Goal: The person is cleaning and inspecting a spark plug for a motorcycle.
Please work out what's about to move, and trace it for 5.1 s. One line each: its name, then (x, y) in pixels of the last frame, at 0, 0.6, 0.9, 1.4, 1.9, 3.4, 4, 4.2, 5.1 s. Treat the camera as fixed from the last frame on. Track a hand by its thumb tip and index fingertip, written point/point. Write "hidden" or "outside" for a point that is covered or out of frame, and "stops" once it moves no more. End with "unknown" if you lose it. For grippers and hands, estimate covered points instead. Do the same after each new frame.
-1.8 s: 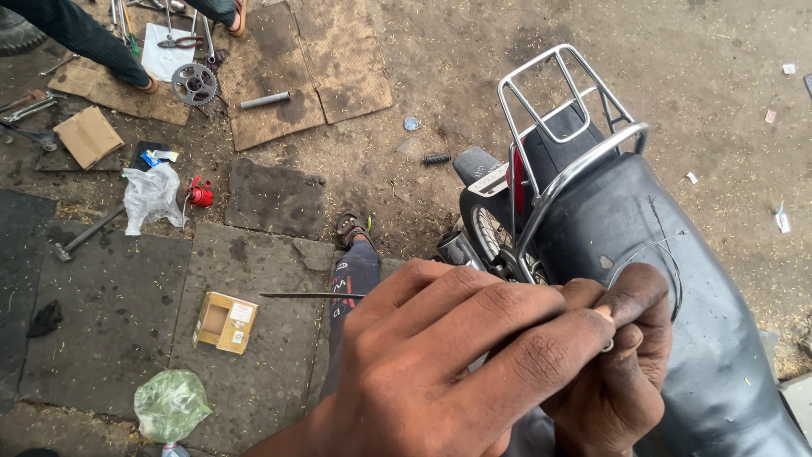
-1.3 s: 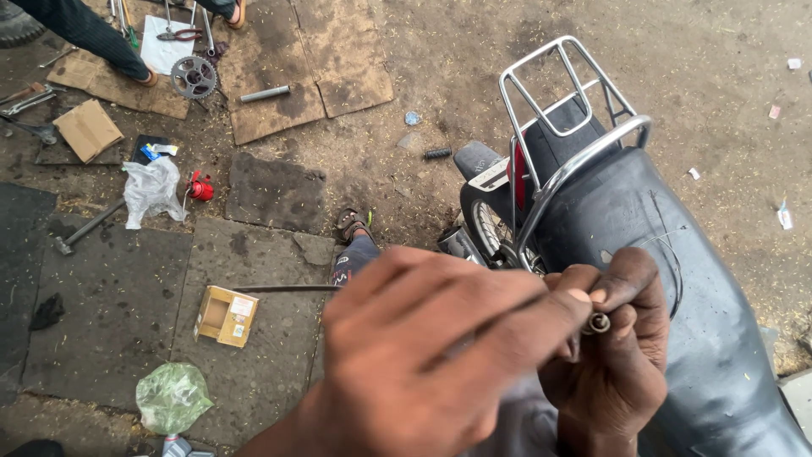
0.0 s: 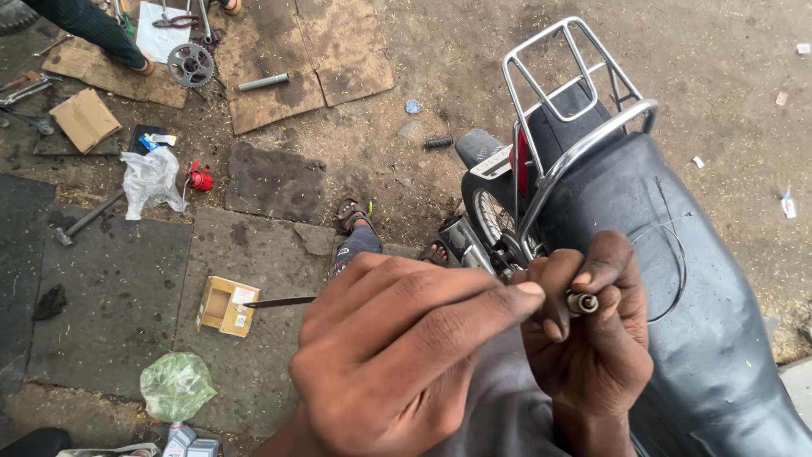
spark plug: (582, 303) (587, 317) (581, 315) (580, 300) (581, 302) (599, 316) (601, 336) (598, 343) (596, 359)
flat hacksaw blade: (304, 301) (346, 294) (346, 304) (345, 302) (349, 308) (361, 305) (392, 277) (407, 283) (419, 283)
left hand: (489, 302)/(516, 280) (547, 308)/(582, 285) (545, 309)/(575, 290) (527, 306)/(558, 284) (527, 303)/(566, 274) (558, 301)/(589, 288) (597, 350)/(600, 346) (597, 369)/(601, 359) (588, 370)/(588, 370)
right hand: (619, 296)/(584, 298) (612, 307)/(589, 308) (603, 305)/(584, 308) (601, 306)/(586, 291) (589, 309)/(587, 294) (618, 326)/(596, 306) (641, 332)/(600, 317) (639, 333)/(602, 317) (627, 346)/(592, 338)

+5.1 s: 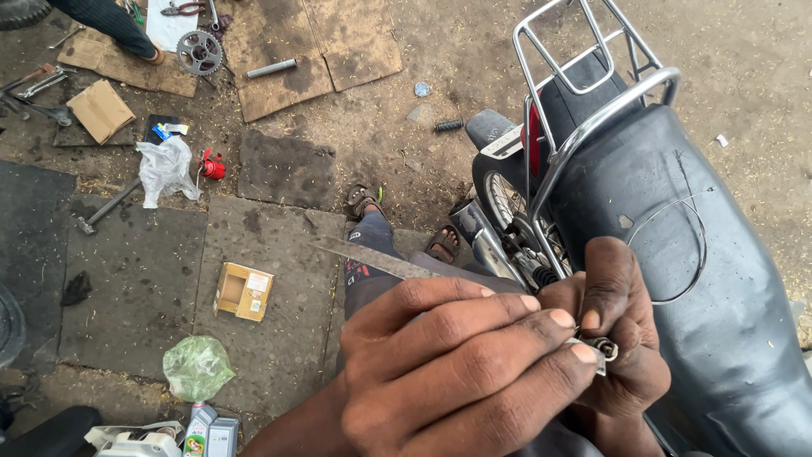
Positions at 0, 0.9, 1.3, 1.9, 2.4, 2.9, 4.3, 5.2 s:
spark plug: (603, 348) (590, 353) (589, 356) (598, 295) (698, 245) (707, 248) (587, 265) (523, 260)
flat hacksaw blade: (412, 272) (407, 267) (409, 268) (553, 314) (498, 285) (566, 225) (643, 208) (643, 208)
looped steel cable: (664, 244) (664, 244) (664, 244) (664, 244) (664, 244) (664, 244) (637, 220) (492, 224)
left hand: (587, 360)/(587, 360) (569, 372)/(576, 364) (560, 376)/(572, 365) (539, 299)/(542, 295) (521, 250)/(520, 232) (524, 193)/(522, 188) (570, 193)/(577, 182) (485, 213)/(483, 211)
right hand: (634, 335)/(599, 327) (631, 347)/(590, 325) (631, 346)/(591, 322) (652, 302)/(605, 286) (671, 209)/(685, 201) (693, 231)/(706, 238) (547, 258)/(551, 259) (482, 263)/(484, 246)

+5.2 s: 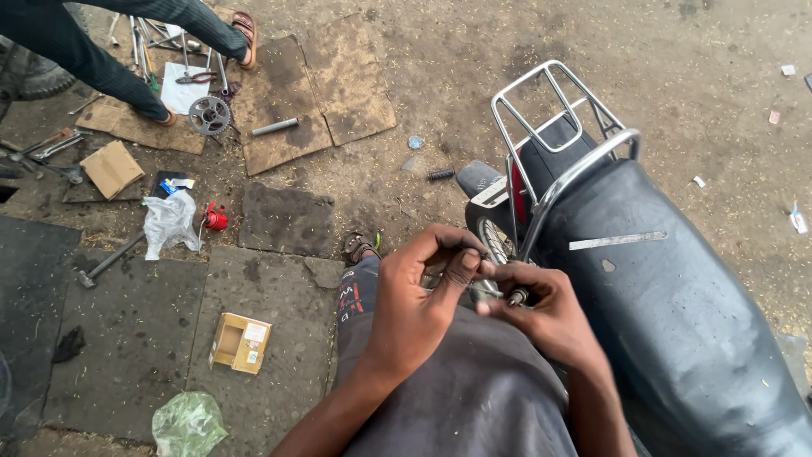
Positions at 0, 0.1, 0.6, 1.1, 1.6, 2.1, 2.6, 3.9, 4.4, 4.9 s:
spark plug: (519, 296) (542, 291) (547, 291) (528, 290) (544, 289) (507, 262) (536, 301) (524, 340) (490, 339) (489, 338)
looped steel cable: (482, 269) (478, 264) (369, 286) (390, 313) (397, 305) (341, 315) (361, 306) (256, 258) (319, 291) (286, 228)
left hand: (478, 255)/(477, 252) (477, 256)/(476, 254) (478, 273)/(471, 263) (461, 272)/(457, 273) (490, 280)/(484, 271) (465, 287)/(453, 280) (510, 315)/(500, 305) (473, 363)/(471, 349) (468, 349)/(471, 336) (461, 366)/(460, 352)
right hand: (480, 300)/(481, 283) (495, 320)/(495, 268) (493, 276)/(501, 260) (482, 273)/(489, 261) (506, 270)/(507, 265) (510, 280)/(499, 234) (552, 303)/(550, 291) (510, 342)/(522, 329) (498, 321)/(507, 329) (506, 339)/(509, 340)

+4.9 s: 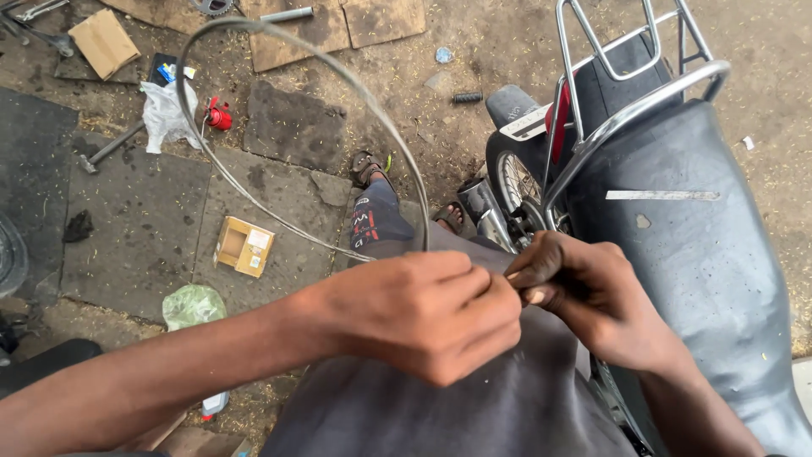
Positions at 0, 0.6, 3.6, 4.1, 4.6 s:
looped steel cable: (302, 142) (391, 208) hidden hidden hidden
left hand: (486, 317)/(487, 302) (493, 293)/(495, 277) unknown

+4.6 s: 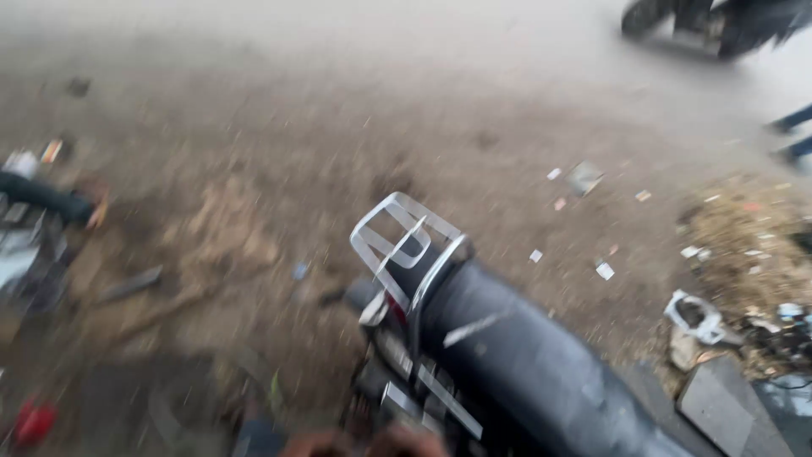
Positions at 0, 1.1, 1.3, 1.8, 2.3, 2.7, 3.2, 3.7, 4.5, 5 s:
spark plug: hidden (362, 421) (363, 414) (451, 395) (437, 424) (424, 450) outside (403, 439) (426, 432) (526, 387)
looped steel cable: hidden (232, 454) (234, 454) (194, 413) (329, 438) (269, 443) outside outside outside (407, 385)
left hand: outside/(335, 441) (334, 414)/(332, 400) (335, 415)/(336, 397) (255, 428)/(256, 411) outside/(318, 440) outside outside outside outside/(376, 455) (411, 382)/(406, 369)
right hand: (388, 451)/(381, 454) (369, 411)/(368, 423) (363, 407)/(365, 416) (461, 393)/(465, 396) outside outside/(435, 444) outside/(415, 443) (420, 442)/(432, 439) (427, 428)/(447, 435) (518, 386)/(521, 392)

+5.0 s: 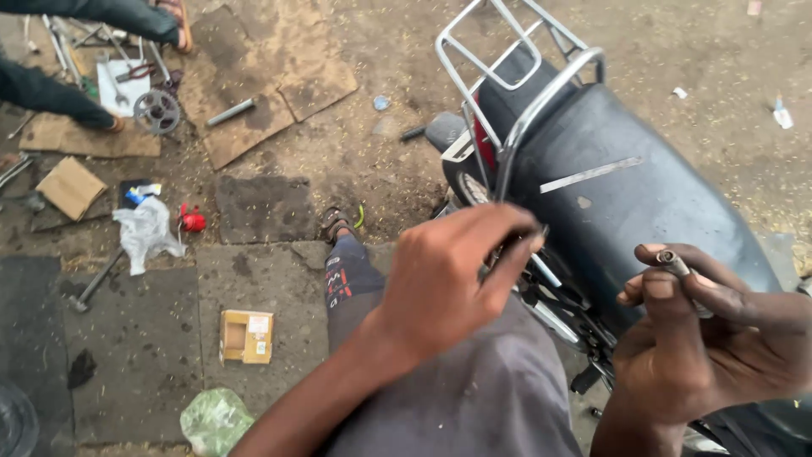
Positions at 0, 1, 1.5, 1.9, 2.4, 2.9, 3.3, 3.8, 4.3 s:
spark plug: (680, 272) (633, 273) (660, 254) (700, 251) (646, 237) (617, 265) (633, 263) (628, 260) (631, 254)
flat hacksaw blade: (593, 174) (598, 172) (581, 159) (593, 172) (589, 252) (590, 275) (611, 275) (608, 270) (594, 265)
looped steel cable: (530, 244) (657, 225) stops
left hand: (534, 243)/(528, 228) (577, 192)/(584, 167) (547, 193)/(562, 184) (569, 197)/(589, 172) (570, 273)/(558, 254) (559, 274)/(569, 244) (570, 277)/(575, 249) (563, 274)/(573, 244) (560, 280)/(564, 247)
right hand: (669, 269)/(672, 276) (623, 260)/(636, 248) (650, 242)/(669, 229) (700, 256)/(710, 246) (677, 247)/(668, 246) (652, 275)/(653, 286) (666, 271)/(667, 278) (662, 274)/(663, 286) (659, 268)/(660, 283)

